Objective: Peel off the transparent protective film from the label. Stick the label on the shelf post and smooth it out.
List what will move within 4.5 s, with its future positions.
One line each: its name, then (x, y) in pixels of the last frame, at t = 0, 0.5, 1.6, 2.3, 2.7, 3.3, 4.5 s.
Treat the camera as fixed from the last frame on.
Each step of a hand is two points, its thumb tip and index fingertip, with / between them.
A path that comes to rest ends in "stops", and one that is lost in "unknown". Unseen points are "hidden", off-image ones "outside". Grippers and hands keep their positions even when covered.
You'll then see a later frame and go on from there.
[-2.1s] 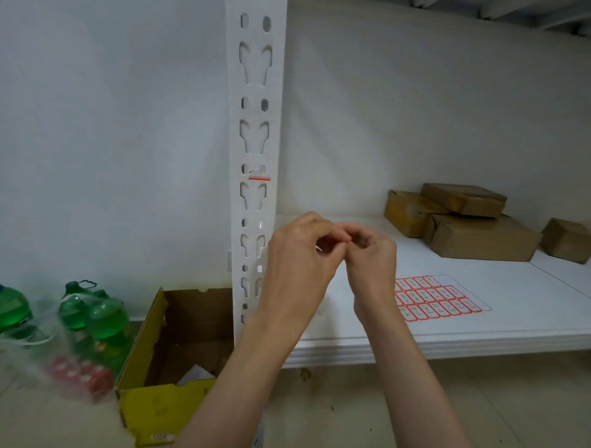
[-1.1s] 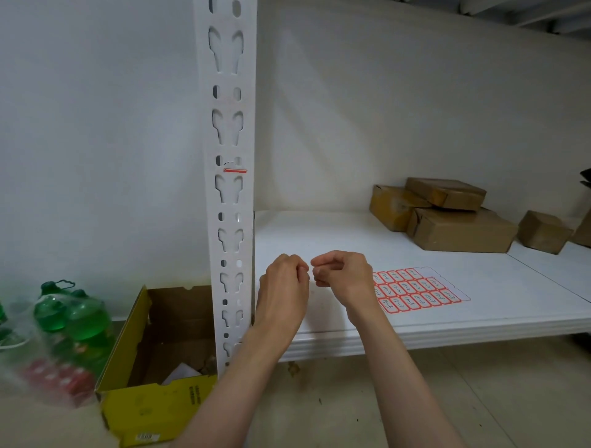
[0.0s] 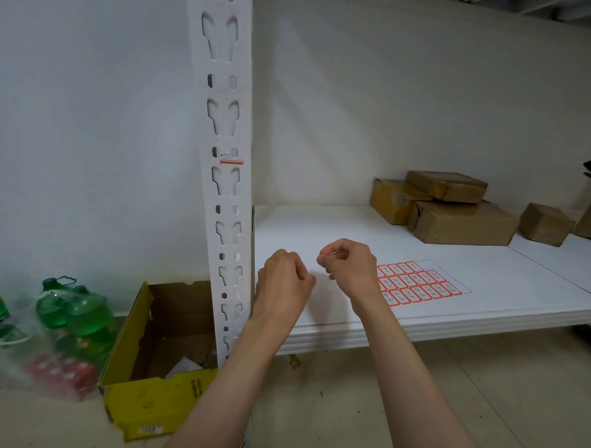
small scrap of transparent film: (319, 258) (321, 271) (296, 298) stops
left hand: (303, 272)/(304, 275) (321, 272)/(312, 282) (270, 158)/(268, 147) (248, 146)/(206, 114) (248, 149)/(209, 115) stops
right hand: (322, 258)/(320, 254) (331, 257)/(321, 251) (288, 182)/(296, 180) (261, 168)/(249, 137) (260, 169)/(248, 142) (260, 167)/(244, 146) (260, 167)/(243, 148)

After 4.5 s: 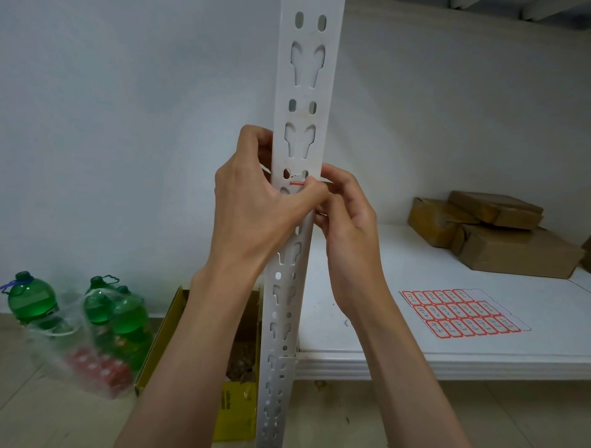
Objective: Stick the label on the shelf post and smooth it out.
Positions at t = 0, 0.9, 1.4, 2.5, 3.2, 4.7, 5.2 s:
left hand: (323, 172)/(285, 140) (316, 177)/(282, 138) (321, 176)/(285, 141) (317, 170)/(286, 143) (312, 170)/(292, 143) (280, 169)/(300, 155) (283, 171)/(303, 160)
right hand: (324, 188)/(309, 169) (323, 187)/(308, 169) (321, 187)/(305, 171) (321, 188)/(312, 170) (322, 189)/(307, 171) (289, 172)/(282, 167) (293, 178)/(284, 177)

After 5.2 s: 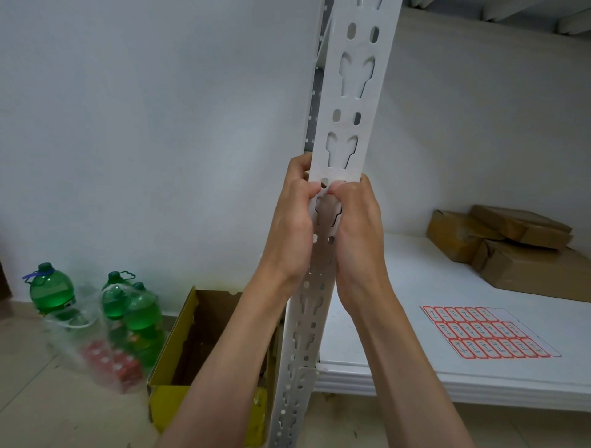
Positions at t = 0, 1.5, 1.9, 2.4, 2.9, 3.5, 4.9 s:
left hand: (320, 180)/(339, 169) (320, 181)/(338, 167) (317, 181)/(336, 166) (311, 179)/(333, 165) (305, 175)/(324, 151) (302, 172)/(326, 156) (296, 175)/(326, 174)
right hand: (328, 187)/(319, 186) (326, 183)/(314, 181) (323, 184)/(316, 178) (324, 181)/(317, 176) (329, 180)/(333, 166) (325, 174)/(339, 171) (335, 187)/(343, 185)

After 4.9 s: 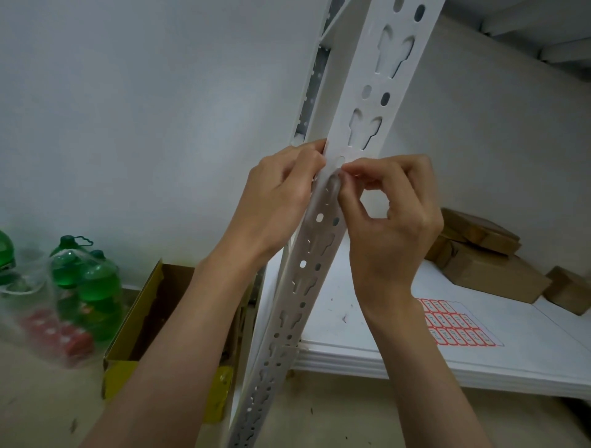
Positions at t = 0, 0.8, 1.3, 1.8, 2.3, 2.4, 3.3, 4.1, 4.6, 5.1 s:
left hand: (313, 149)/(336, 154) (328, 162)/(336, 140) (332, 162)/(338, 146) (338, 162)/(339, 153) (353, 176)/(339, 153) (351, 183)/(338, 151) (326, 182)/(334, 143) (324, 179)/(333, 145) (316, 185)/(332, 146) (315, 186)/(330, 147)
right hand: (350, 168)/(355, 168) (368, 172)/(368, 170) (390, 178)/(395, 184) (353, 293)/(351, 289) (367, 232)/(360, 214) (363, 236)/(357, 230) (338, 158)/(372, 133) (338, 158)/(370, 145) (350, 159)/(374, 145) (340, 154)/(373, 145)

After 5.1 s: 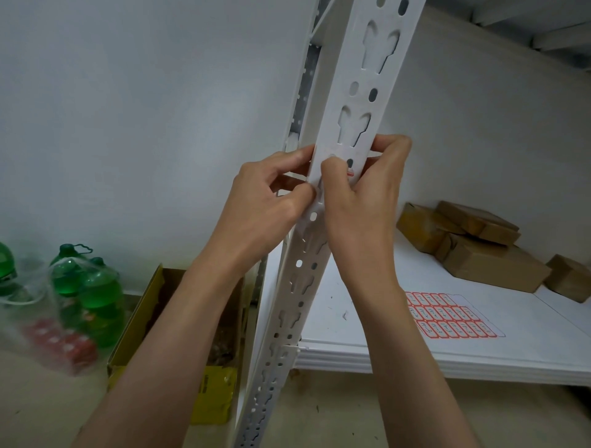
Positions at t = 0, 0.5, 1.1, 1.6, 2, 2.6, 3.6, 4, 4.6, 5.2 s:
left hand: (307, 185)/(322, 145) (309, 185)/(322, 150) (305, 183)/(324, 145) (309, 185)/(324, 146) (310, 185)/(322, 145) (312, 183)/(324, 143) (311, 184)/(322, 144) (316, 182)/(326, 144) (315, 183)/(328, 144) (324, 179)/(329, 143)
right hand: (331, 152)/(363, 141) (331, 149)/(359, 142) (342, 145)/(365, 138) (351, 152)/(377, 134) (350, 169)/(357, 158) (347, 162)/(346, 159) (338, 161)/(356, 169) (334, 159)/(355, 159) (338, 164)/(352, 166) (346, 169)/(358, 174)

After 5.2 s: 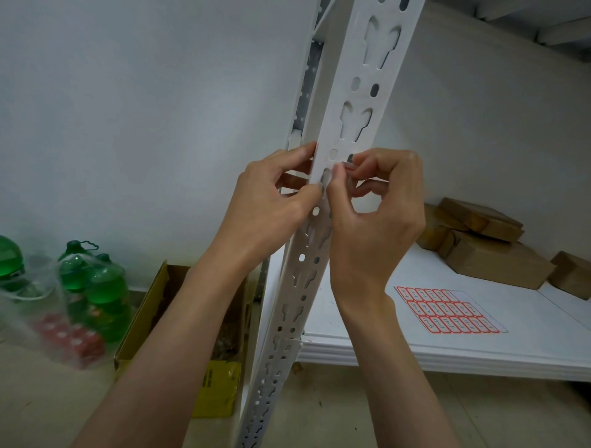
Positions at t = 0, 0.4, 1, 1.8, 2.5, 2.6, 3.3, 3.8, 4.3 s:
left hand: (326, 174)/(331, 138) (320, 179)/(327, 141) (320, 179)/(328, 137) (326, 178)/(328, 139) (320, 181)/(328, 138) (323, 178)/(327, 138) (345, 165)/(335, 159) (344, 159)/(336, 162) (342, 152)/(332, 161)
right hand: (348, 163)/(360, 169) (344, 156)/(357, 165) (356, 161)/(380, 167) (348, 160)/(362, 171) (352, 170)/(393, 177) (371, 165)/(406, 162) (370, 215)/(370, 215) (355, 233)/(355, 235) (346, 233)/(346, 234)

